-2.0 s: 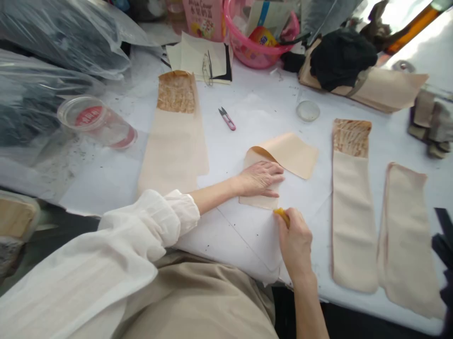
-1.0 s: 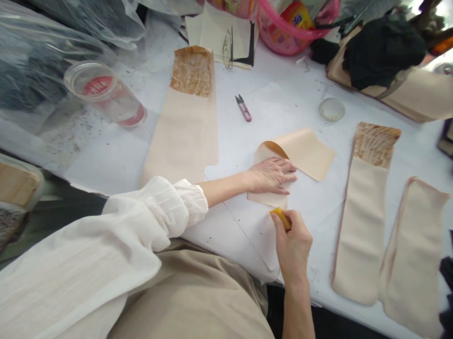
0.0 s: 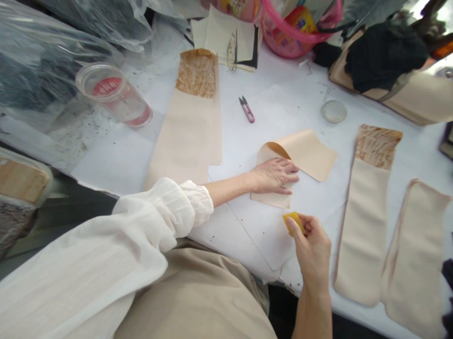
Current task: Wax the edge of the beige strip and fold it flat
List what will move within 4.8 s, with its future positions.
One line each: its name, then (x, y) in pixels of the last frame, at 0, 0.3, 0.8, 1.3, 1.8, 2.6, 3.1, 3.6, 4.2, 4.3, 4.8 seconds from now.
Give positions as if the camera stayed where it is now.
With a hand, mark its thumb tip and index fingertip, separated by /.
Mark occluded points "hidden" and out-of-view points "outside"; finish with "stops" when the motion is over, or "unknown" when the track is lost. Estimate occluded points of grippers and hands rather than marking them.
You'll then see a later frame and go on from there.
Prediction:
plain beige strip: (292, 145) (292, 147) (285, 150) (282, 155) (264, 176) (264, 183) stops
yellow wax block: (294, 222) (305, 223) (306, 216) stops
left hand: (289, 193)/(295, 182) (288, 184)/(295, 182) (237, 190)/(238, 187) (246, 189)/(236, 195) (240, 216)/(237, 223) (242, 252)/(234, 263) (251, 251)/(240, 260) (249, 270)/(243, 267) (247, 271)/(243, 263) (249, 259)/(240, 264) (245, 270)/(242, 262)
right hand: (289, 217)/(294, 216) (309, 213)/(311, 211) (276, 195)/(279, 189) (270, 204)/(279, 199) (262, 242)/(250, 246) (262, 236)/(255, 259) (247, 238)/(242, 259) (249, 238)/(244, 265) stops

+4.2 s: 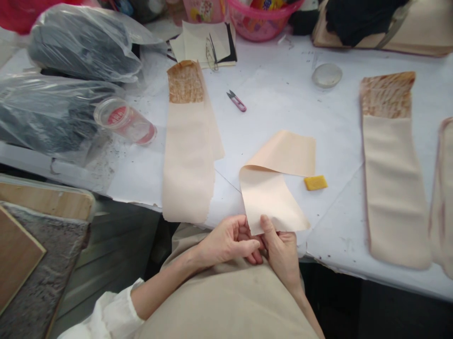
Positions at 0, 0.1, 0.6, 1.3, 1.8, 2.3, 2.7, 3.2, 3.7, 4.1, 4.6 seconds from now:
left hand: (267, 244)/(264, 240) (267, 232)/(261, 241) (265, 243)/(263, 239) (263, 231)/(255, 230) (264, 243)/(259, 241) (260, 228)/(256, 248) (261, 230)/(256, 248) (261, 235)/(256, 247) (261, 232)/(256, 248) (261, 244)/(259, 252) (257, 235)/(256, 253)
right hand: (262, 214)/(267, 242) (261, 214)/(265, 240) (261, 214)/(265, 240) (256, 216)/(260, 235) (267, 213)/(270, 239) (265, 216)/(265, 242) (262, 216)/(264, 245) (259, 218)/(264, 246) (260, 219)/(262, 244) (260, 218)/(267, 247) (261, 221)/(263, 246)

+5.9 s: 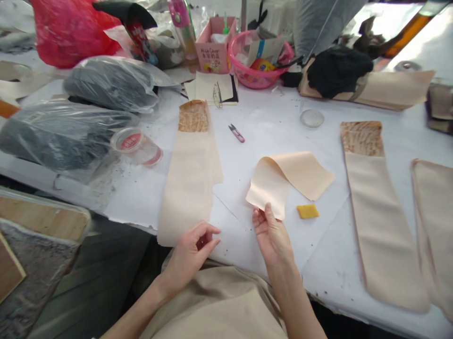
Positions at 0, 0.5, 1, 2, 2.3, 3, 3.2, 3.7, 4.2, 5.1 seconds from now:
yellow wax block: (308, 212) (308, 212) (305, 211) (259, 199) (245, 192) (243, 192) (253, 199) (254, 202) stops
left hand: (218, 239)/(219, 234) (208, 229)/(208, 233) (217, 219)/(217, 220) (242, 187)/(241, 188) (242, 186)/(242, 187) (242, 186)/(242, 187) (243, 186)/(243, 187) stops
right hand: (266, 202)/(268, 201) (305, 221)/(306, 216) (312, 213)/(305, 202) (256, 198)/(256, 197) (246, 193)/(242, 193) (245, 193)/(241, 195) (255, 201)/(252, 201) stops

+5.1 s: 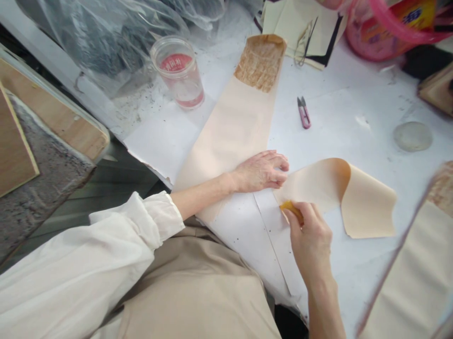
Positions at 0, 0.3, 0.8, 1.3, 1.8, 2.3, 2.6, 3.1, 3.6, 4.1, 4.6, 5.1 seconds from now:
yellow wax block: (291, 209) (282, 197) (285, 202) (289, 214) (288, 214) (289, 214) (286, 207) (288, 207) (293, 222) (301, 218) (294, 217) (290, 215)
left hand: (280, 184)/(278, 186) (280, 185)/(277, 186) (281, 185)/(278, 186) (281, 186)/(277, 187) (280, 186)/(277, 187) (281, 188)/(277, 188) (281, 187)/(277, 188) (281, 187)/(277, 188) (281, 187)/(278, 188) (280, 188)/(278, 188) (294, 199)/(297, 191) (295, 201)/(309, 190)
right hand: (288, 208)/(286, 207) (283, 200)/(278, 202) (285, 204)/(281, 207) (289, 216)/(287, 217) (290, 215)/(284, 215) (289, 214)/(287, 215) (288, 209)/(283, 208) (288, 209)/(284, 209) (291, 221)/(288, 220) (298, 216)/(302, 214) (291, 216)/(292, 216) (288, 215)/(284, 216)

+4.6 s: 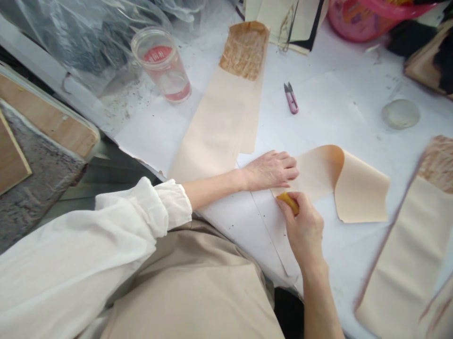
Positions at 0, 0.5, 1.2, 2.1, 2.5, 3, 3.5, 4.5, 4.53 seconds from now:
yellow wax block: (287, 201) (284, 199) (292, 211) (292, 211) (291, 213) (297, 212) (295, 213) (291, 217) (293, 221)
left hand: (288, 185)/(290, 177) (289, 187)/(302, 175) stops
right hand: (284, 200)/(286, 201) (281, 199)/(278, 201) (288, 208)/(288, 208) (286, 208)/(288, 208) (285, 210)/(286, 211) (291, 209)/(293, 207) (291, 212)/(293, 210) (291, 218)/(286, 219) (292, 220)/(289, 219)

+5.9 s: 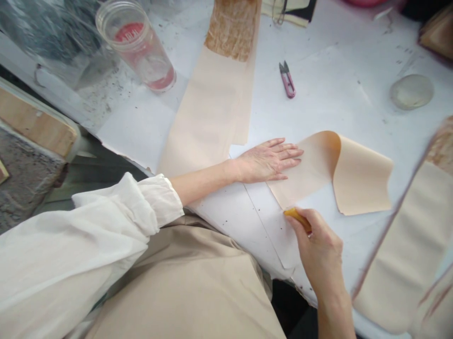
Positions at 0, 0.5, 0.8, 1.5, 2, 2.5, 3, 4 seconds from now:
plain beige strip: (331, 153) (329, 152) (330, 152) (331, 153) (330, 152) (330, 157) (332, 157) (341, 171)
yellow wax block: (297, 218) (298, 217) (294, 202) (304, 210) (306, 208) (306, 208) (293, 209) hidden
left hand: (286, 177)/(299, 163) (287, 177)/(299, 163) (286, 177)/(299, 163) (286, 177)/(299, 163) (287, 178)/(299, 164) (288, 170)/(297, 168) (288, 172)/(298, 167) (311, 148)/(310, 152)
right hand: (292, 215)/(292, 217) (294, 215)/(293, 216) (293, 205)/(293, 203) (296, 208)/(298, 206) (298, 208)/(299, 207) (301, 205)/(300, 203) (287, 203)/(286, 203) (325, 199)/(351, 177)

